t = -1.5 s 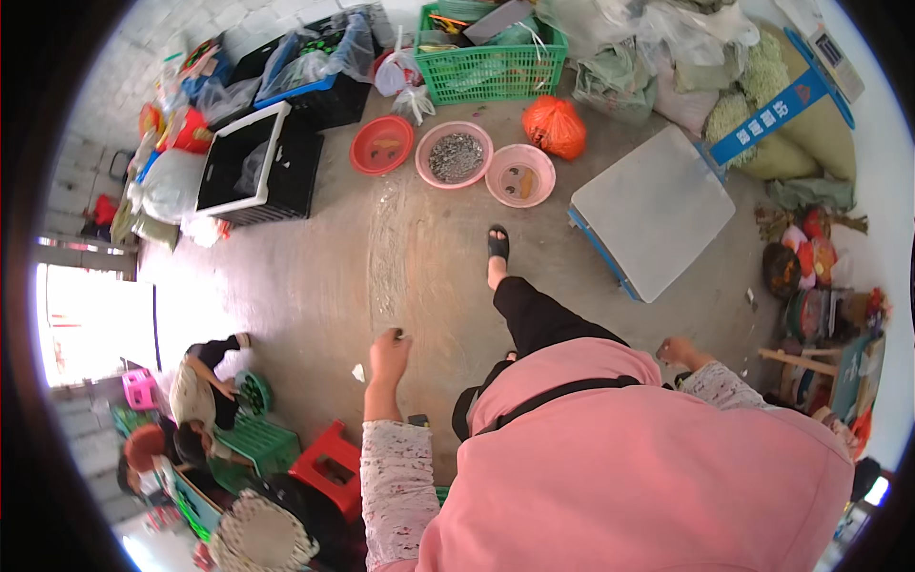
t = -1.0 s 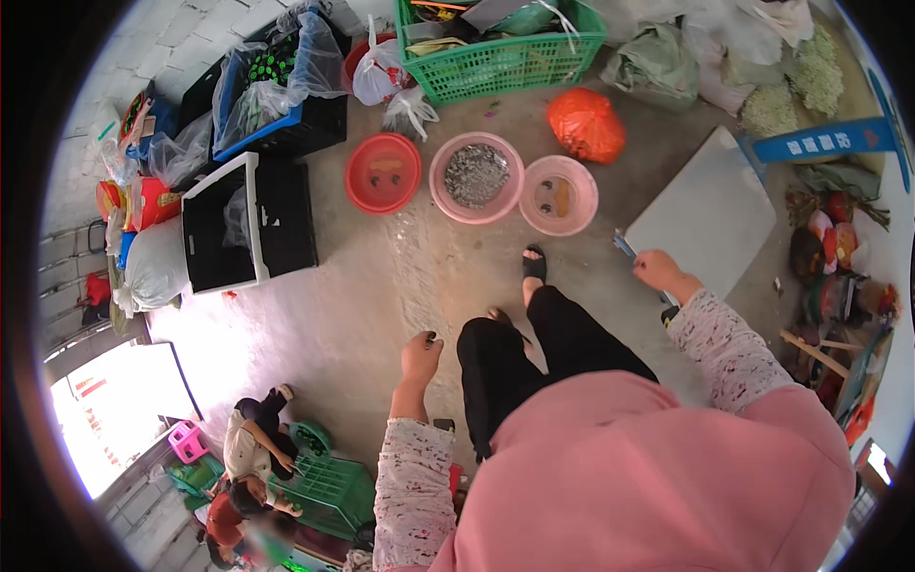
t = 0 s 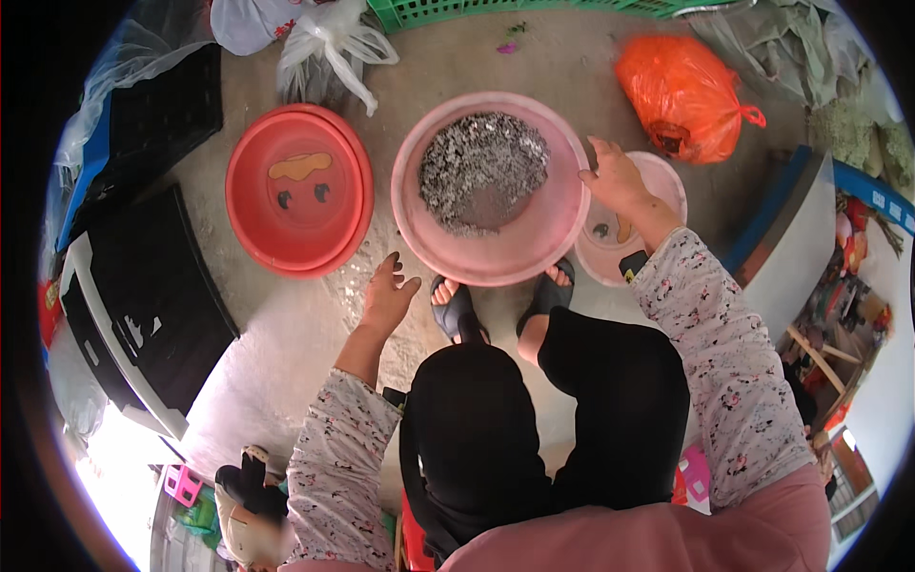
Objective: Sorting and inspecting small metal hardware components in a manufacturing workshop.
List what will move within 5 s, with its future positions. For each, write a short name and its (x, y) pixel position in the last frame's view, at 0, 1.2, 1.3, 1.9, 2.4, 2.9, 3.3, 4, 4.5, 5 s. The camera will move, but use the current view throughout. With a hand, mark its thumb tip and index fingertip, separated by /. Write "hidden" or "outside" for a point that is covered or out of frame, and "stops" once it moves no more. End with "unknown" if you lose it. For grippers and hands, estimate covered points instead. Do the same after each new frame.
large pink basin: (490, 189) (563, 544) (606, 557) (778, 516) (860, 431) (848, 481) (828, 504) (805, 508) (805, 483) (800, 477)
right hand: (585, 167)/(594, 133) (842, 452)/(876, 383) (856, 462)/(889, 391) (864, 447)/(880, 401) unknown

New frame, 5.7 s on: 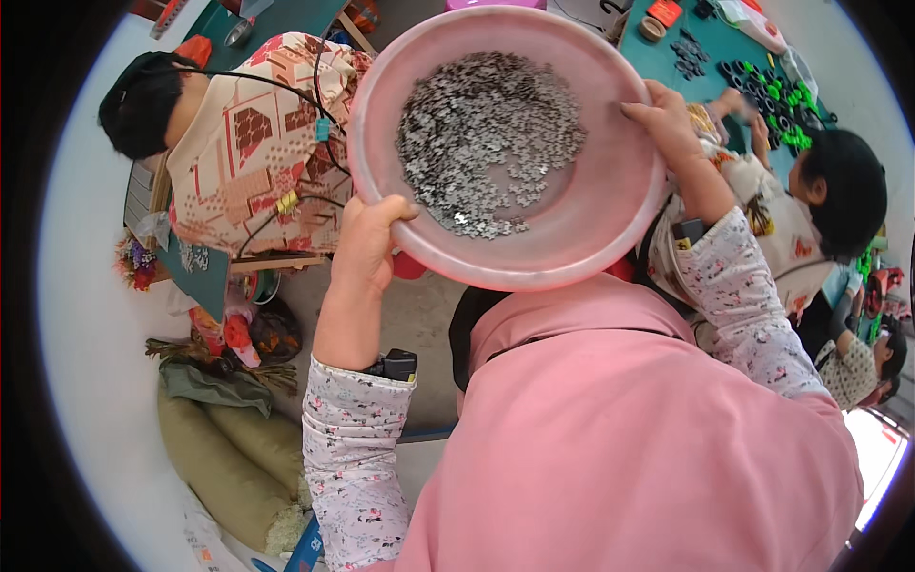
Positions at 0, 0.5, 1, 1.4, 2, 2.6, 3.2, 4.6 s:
large pink basin: (508, 147) (521, 81) (537, 30) (475, 6) outside (342, 7) (326, 18) (340, 9)
handful of small metal parts: hidden hidden hidden hidden hidden (316, 54) (309, 22) outside
left hand: (409, 201)/(409, 178) (450, 100)/(451, 91) (478, 50)/(471, 44) (421, 35)/(415, 32) (366, 36)/(357, 38) (331, 37)/(322, 47) (319, 37)/(307, 55) (348, 18)/(338, 39)
right hand: (621, 103)/(617, 87) (625, 62)/(622, 55) (616, 21)/(612, 15) outside (362, 30)/(355, 7) (320, 57)/(307, 55) (310, 23)/(307, 28) outside

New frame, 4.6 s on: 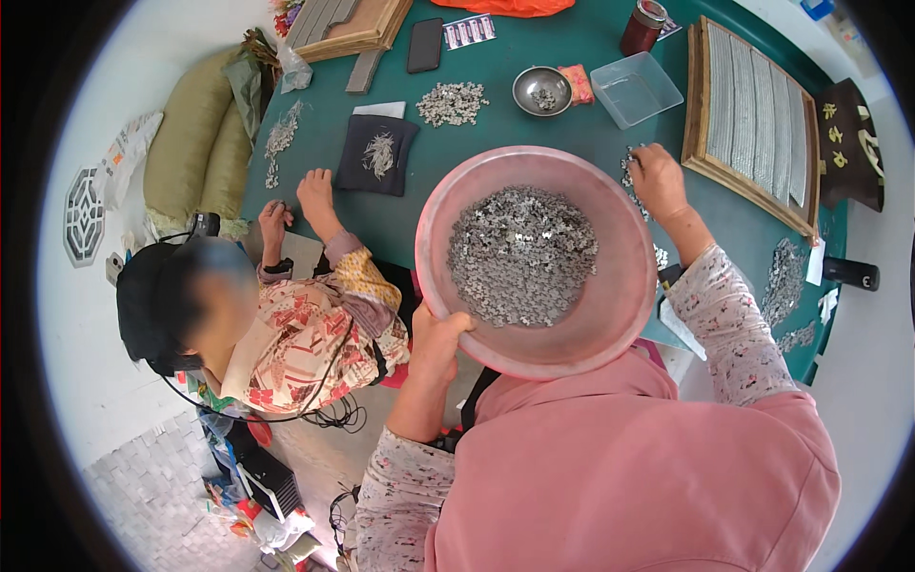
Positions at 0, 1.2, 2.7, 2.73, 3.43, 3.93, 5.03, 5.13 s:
large pink basin: (535, 262) (536, 230) (550, 280) (557, 285) (573, 291) (522, 267) (540, 252) (541, 255)
handful of small metal parts: hidden (580, 174) (561, 237) (563, 240) (582, 238) (654, 157) hidden hidden
left hand: (471, 321)/(466, 290) (463, 282)/(460, 248) (503, 338)/(470, 293) (519, 339)/(474, 290) (537, 350)/(526, 330) (460, 342)/(452, 312) (480, 325)/(468, 284) (480, 325)/(467, 284)
right hand: (631, 167)/(633, 160) (569, 179)/(571, 167) (546, 265)/(562, 210) (557, 267)/(574, 212) (579, 250)/(580, 244) (650, 158)/(657, 155) (513, 242)/(521, 217) (511, 243)/(516, 221)

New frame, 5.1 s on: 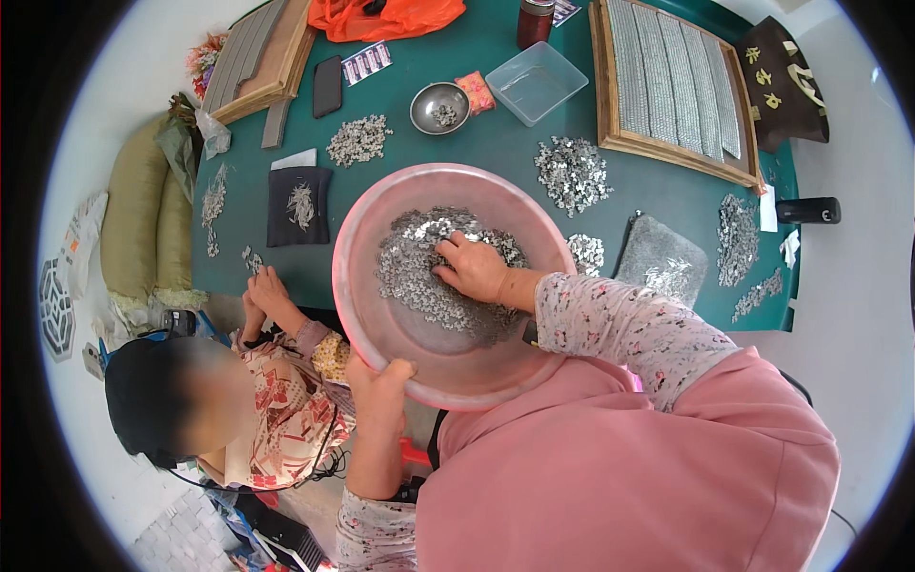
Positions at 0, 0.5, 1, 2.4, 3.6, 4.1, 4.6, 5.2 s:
large pink basin: (455, 286) (456, 281) (461, 274) (455, 278) (372, 226) (294, 218) (301, 228) (301, 228)
handful of small metal parts: (442, 257) (533, 178) (569, 146) hidden hidden hidden hidden hidden
left hand: (405, 363)/(391, 325) (406, 358)/(393, 323) (411, 351)/(395, 313) (406, 360)/(391, 325) (365, 315)/(353, 296) (296, 289)/(301, 275) (288, 336)/(271, 322) (505, 468)/(494, 467)
right hand: (437, 275)/(440, 252) (526, 177)/(522, 175) (568, 166)/(569, 154) (499, 231)/(487, 219) (446, 205)/(454, 187) (344, 195)/(357, 177) (462, 267)/(459, 260) (515, 343)/(508, 336)

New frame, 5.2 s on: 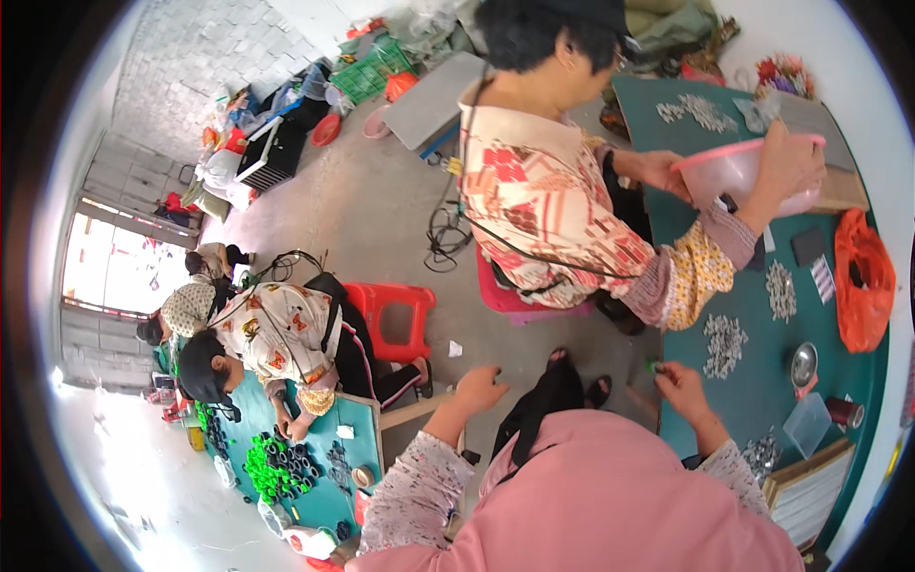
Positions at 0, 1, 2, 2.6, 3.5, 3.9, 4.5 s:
left hand: (508, 387)/(497, 372) (390, 355)/(390, 349) (321, 228)/(324, 231) (301, 166)/(302, 169) (308, 148)/(311, 152) (312, 154)/(314, 158) (319, 145)/(322, 148)
right hand: (658, 379)/(658, 370) (466, 269)/(465, 258) (447, 155)/(454, 156) (405, 152)/(412, 154) (375, 108)/(380, 110) (377, 102)/(381, 104) (378, 100)/(382, 103)

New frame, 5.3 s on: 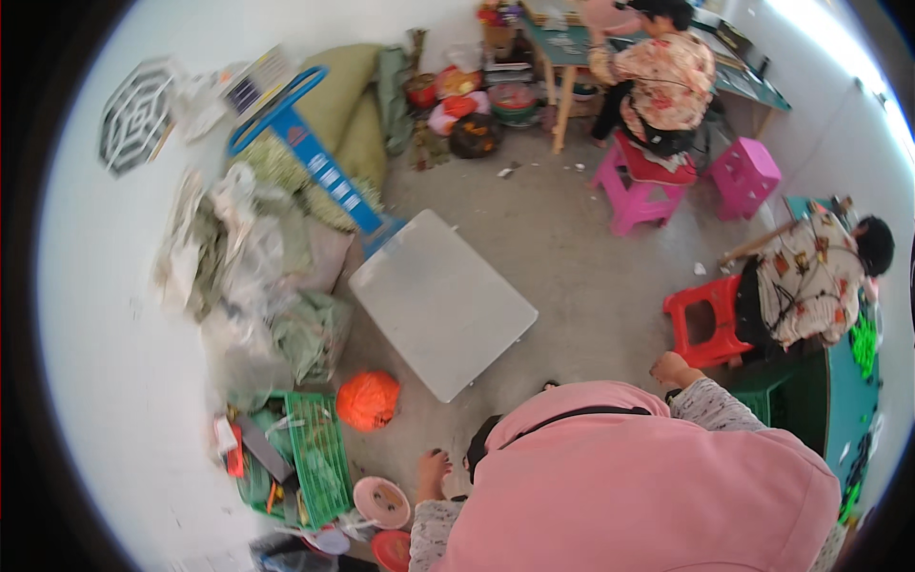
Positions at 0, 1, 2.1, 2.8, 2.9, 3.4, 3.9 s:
left hand: (444, 457)/(444, 453) (535, 196)/(525, 202) (713, 125)/(713, 130) (692, 129)/(682, 128) (694, 130)/(683, 129) (714, 108)/(703, 107) (701, 93)/(692, 94)
right hand: (652, 378)/(657, 374) (705, 328)/(702, 336) (733, 198)/(732, 203) (760, 189)/(759, 194) (762, 188)/(761, 193) (774, 186)/(774, 192) (766, 168)/(766, 174)

